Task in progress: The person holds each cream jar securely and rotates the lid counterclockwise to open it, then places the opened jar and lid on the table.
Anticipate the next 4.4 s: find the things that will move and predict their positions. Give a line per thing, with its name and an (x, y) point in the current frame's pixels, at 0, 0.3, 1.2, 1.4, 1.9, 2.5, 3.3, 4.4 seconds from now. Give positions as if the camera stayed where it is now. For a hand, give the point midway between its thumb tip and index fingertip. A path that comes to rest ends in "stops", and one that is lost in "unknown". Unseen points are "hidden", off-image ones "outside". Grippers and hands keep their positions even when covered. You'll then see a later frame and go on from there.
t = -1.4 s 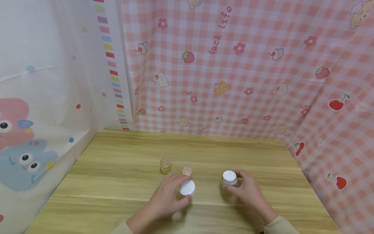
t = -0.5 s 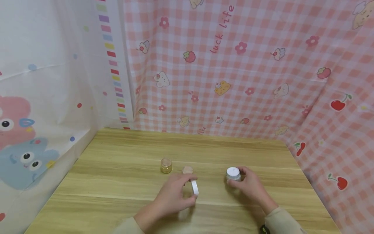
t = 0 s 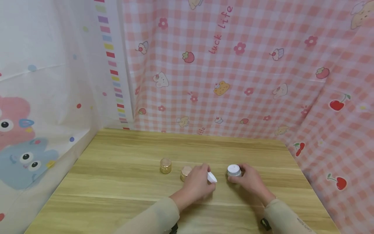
white round lid: (212, 177) (215, 176) (215, 168) stops
left hand: (209, 176) (211, 176) (211, 165) (211, 165) (217, 175) (196, 199) (174, 183) (174, 178)
right hand: (230, 171) (230, 170) (229, 169) (230, 169) (235, 170) (235, 178) (196, 179) (184, 173)

